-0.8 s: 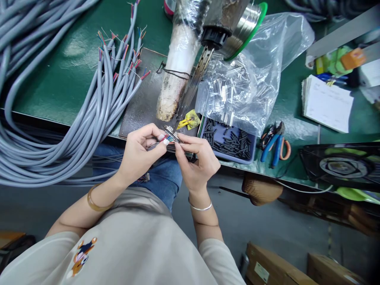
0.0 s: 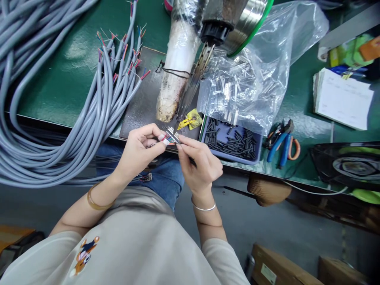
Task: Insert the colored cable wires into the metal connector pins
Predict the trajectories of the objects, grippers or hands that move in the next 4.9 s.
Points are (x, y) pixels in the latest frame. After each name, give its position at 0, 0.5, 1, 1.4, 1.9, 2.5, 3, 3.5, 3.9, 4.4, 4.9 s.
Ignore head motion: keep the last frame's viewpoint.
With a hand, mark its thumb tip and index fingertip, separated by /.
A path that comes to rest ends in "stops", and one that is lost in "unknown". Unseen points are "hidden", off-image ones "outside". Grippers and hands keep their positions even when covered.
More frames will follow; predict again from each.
left hand: (170, 144)/(162, 143) (174, 145)/(163, 143) (171, 141)/(162, 141) (172, 141)/(163, 140) (176, 141)/(162, 143) (173, 139)/(164, 139) (173, 143)/(163, 142) (170, 138)/(165, 139) (173, 135)/(164, 138) (177, 146)/(165, 147) (175, 151)/(165, 152)
right hand: (179, 147)/(178, 148) (180, 150)/(179, 153) (179, 144)/(179, 149) (177, 145)/(176, 148) (177, 146)/(177, 151) (176, 144)/(174, 146) (176, 147)/(175, 152) (175, 144)/(173, 147) (175, 141)/(172, 142) (177, 149)/(176, 152) (191, 154)/(191, 152)

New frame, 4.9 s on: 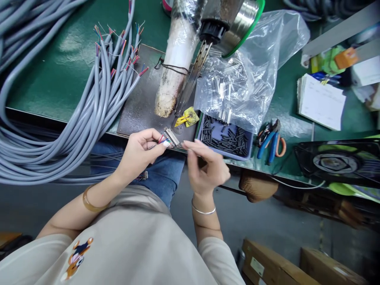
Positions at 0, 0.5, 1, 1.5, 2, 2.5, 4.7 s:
metal multi-pin connector: (172, 138) (170, 126) (170, 126) (170, 131) (178, 148) (173, 146) (168, 135)
grey cable with colored wires: (156, 145) (155, 130) (155, 130) (155, 137) (156, 150) (152, 149) (148, 144)
left hand: (173, 147)/(163, 147) (171, 131)/(164, 132) (171, 130)/(162, 133) (171, 139)/(165, 138) (169, 152)/(166, 146) (171, 155)/(161, 152) (165, 142)/(159, 142)
right hand: (188, 149)/(188, 146) (175, 137)/(173, 143) (174, 138)/(171, 141) (172, 145)/(171, 150) (177, 150)/(179, 157) (248, 181)/(252, 178) (199, 159)/(201, 153)

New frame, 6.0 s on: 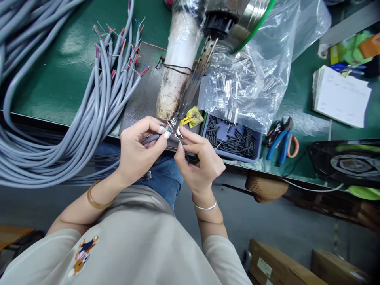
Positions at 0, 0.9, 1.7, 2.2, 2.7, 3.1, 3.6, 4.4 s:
metal multi-pin connector: (175, 131) (173, 133) (170, 157) (167, 174) (176, 168) (180, 173) (179, 178) (177, 166)
grey cable with colored wires: (153, 139) (153, 141) (154, 166) (150, 178) (156, 172) (162, 168) (161, 170) (157, 164)
thin silver wire: (224, 137) (225, 135) (204, 157) (225, 161) (237, 142) (244, 129) (216, 138) (219, 152)
small black sleeve tube: hidden hidden hidden hidden (218, 128) (244, 148) (180, 166) hidden
left hand: (168, 136)/(165, 138) (165, 139)/(165, 143) (150, 160)/(170, 157) (163, 177)/(169, 163) (166, 172)/(163, 165) (175, 171)/(171, 169) (176, 176)/(171, 173) (170, 169)/(167, 167)
right hand: (179, 145)/(178, 153) (177, 146)/(176, 155) (157, 176)/(162, 180) (168, 186)/(171, 190) (218, 128)/(217, 128) (247, 148)/(242, 149) (186, 162)/(184, 168) (173, 170)/(174, 162)

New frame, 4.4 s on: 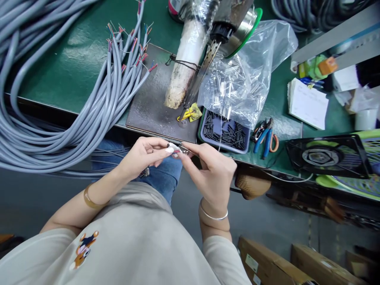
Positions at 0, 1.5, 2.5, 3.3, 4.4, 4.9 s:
metal multi-pin connector: (183, 150) (178, 121) (180, 117) (179, 118) (178, 119) (180, 150)
grey cable with colored wires: (164, 149) (160, 131) (161, 125) (160, 127) (161, 128) (163, 155)
thin silver wire: (221, 135) (221, 120) (224, 111) (223, 112) (225, 115) (226, 119)
left hand: (177, 152)/(173, 153) (174, 129)/(172, 131) (179, 123)/(171, 123) (175, 125)/(170, 125) (174, 127)/(170, 127) (176, 156)/(175, 158)
right hand: (180, 153)/(181, 145) (186, 135)/(186, 139) (185, 127)/(184, 128) (183, 125)/(184, 130) (182, 127)/(183, 132) (198, 143)/(196, 141)

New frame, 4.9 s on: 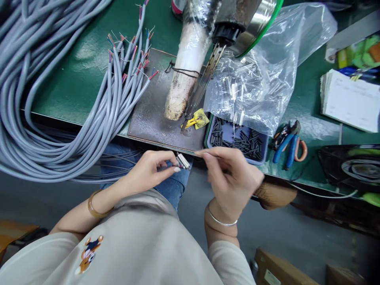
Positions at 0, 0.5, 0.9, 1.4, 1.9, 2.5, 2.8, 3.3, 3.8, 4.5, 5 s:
grey cable with colored wires: hidden hidden (80, 126) (10, 67) outside (178, 165) (166, 163) (164, 161) (162, 157) (165, 157) (165, 159)
thin silver wire: (234, 131) (237, 147) (251, 151) (272, 171) (290, 176) (240, 147) (219, 145) (209, 142) (216, 137) stops
left hand: (178, 168)/(178, 169) (123, 123)/(121, 107) (91, 137)/(88, 116) (40, 110)/(21, 106) outside (184, 171)/(186, 164) (170, 169)/(169, 166) (165, 167)/(166, 165) (164, 160)/(164, 162) (171, 162)/(164, 167) (170, 161)/(165, 166)
right hand: (201, 157)/(199, 154) (216, 170)/(219, 163) (229, 168)/(234, 166) (305, 204)/(311, 200) (359, 233)/(310, 196) (244, 166)/(228, 166) (177, 160)/(172, 158) (170, 159)/(169, 161) (182, 151)/(178, 150) (172, 153)/(172, 155) (173, 154)/(174, 153)

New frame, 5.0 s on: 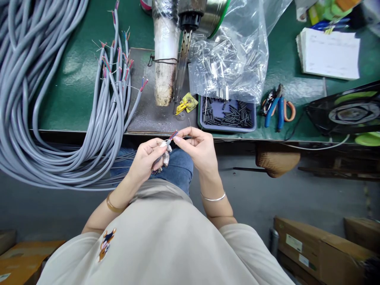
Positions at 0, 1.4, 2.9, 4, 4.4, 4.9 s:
thin silver wire: (206, 113) (210, 111) (198, 116) (194, 119) (195, 120) (197, 121)
right hand: (172, 137)/(173, 138) (202, 127)/(197, 135) (173, 141)/(176, 144) (168, 140)/(171, 144) (170, 142)/(171, 144) (174, 145)/(172, 146)

